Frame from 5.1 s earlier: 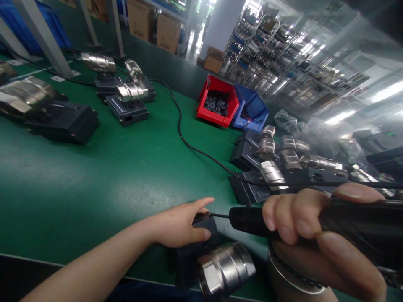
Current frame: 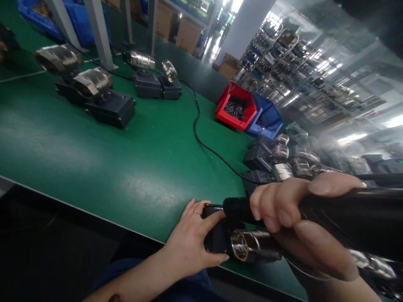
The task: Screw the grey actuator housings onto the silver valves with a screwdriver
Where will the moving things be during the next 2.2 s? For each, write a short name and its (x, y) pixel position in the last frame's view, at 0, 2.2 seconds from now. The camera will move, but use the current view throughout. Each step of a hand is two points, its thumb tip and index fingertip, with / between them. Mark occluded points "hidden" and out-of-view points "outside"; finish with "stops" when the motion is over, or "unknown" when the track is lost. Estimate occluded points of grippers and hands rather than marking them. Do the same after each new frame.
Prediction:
black electric screwdriver: (318, 214) outside
left hand: (224, 258)/(229, 213) (222, 247)/(227, 203)
right hand: (305, 224)/(322, 193) outside

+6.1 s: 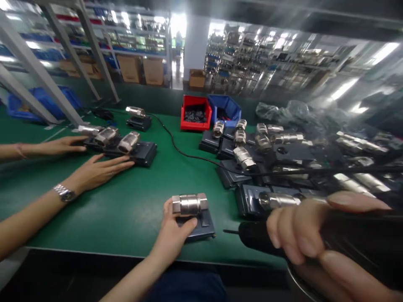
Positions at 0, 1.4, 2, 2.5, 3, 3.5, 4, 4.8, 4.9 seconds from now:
black electric screwdriver: (327, 237) (249, 227) (240, 217) (197, 156) (177, 145) (175, 145) (197, 250) (180, 224) (195, 229)
silver valve with grey actuator housing: (192, 215) (188, 220) (183, 220) (173, 223) (171, 225) (171, 223) (165, 231) (162, 231) (158, 232)
left hand: (191, 220)/(185, 201) (192, 251)/(187, 213) (194, 251)/(187, 212) (201, 260)/(194, 211) (206, 262)/(196, 210) (203, 260)/(195, 209) (201, 260)/(196, 208) (198, 257)/(196, 207) (194, 258)/(195, 205)
right hand: (340, 255)/(340, 203) (270, 272)/(261, 236) (248, 246)/(236, 203) (180, 151)/(193, 138) (169, 164)/(171, 149) (164, 167)/(165, 148) (201, 291)/(209, 226) (175, 259)/(164, 211) (190, 265)/(179, 215)

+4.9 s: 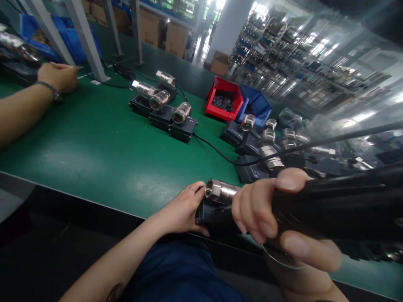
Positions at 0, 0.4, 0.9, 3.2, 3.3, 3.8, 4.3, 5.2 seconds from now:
black electric screwdriver: (321, 210) (395, 217) (367, 201) hidden hidden hidden outside (383, 233)
silver valve with grey actuator housing: (216, 204) (217, 195) (212, 189) hidden hidden hidden hidden hidden
silver valve with grey actuator housing: (183, 122) (183, 122) (183, 122) (183, 122) (183, 122) (189, 140) (206, 203) (210, 207)
left hand: (204, 234)/(214, 189) (189, 186)/(203, 180) (203, 210)/(207, 184) (235, 204)/(242, 204) (195, 152)/(200, 148) (185, 137)/(187, 124) (197, 219)/(205, 188) (206, 219)/(210, 193)

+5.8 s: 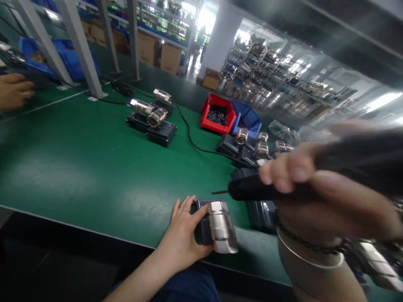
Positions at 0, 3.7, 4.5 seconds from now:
black electric screwdriver: (321, 172) outside (335, 226)
silver valve with grey actuator housing: (215, 225) (205, 217) (204, 217)
left hand: (209, 248)/(209, 208) (178, 212)/(192, 200) (195, 240)/(195, 204)
right hand: (337, 177)/(343, 139) outside (314, 237)/(312, 199)

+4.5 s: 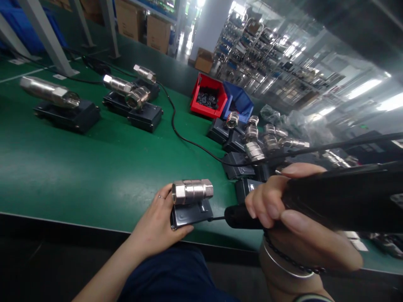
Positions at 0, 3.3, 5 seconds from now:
black electric screwdriver: (318, 201) (377, 254) (319, 211)
silver valve with grey actuator housing: (63, 106) (190, 195) (209, 224)
left hand: (183, 224)/(182, 190) (167, 205)/(174, 180) (193, 245)/(198, 199)
right hand: (295, 214)/(296, 174) outside unknown

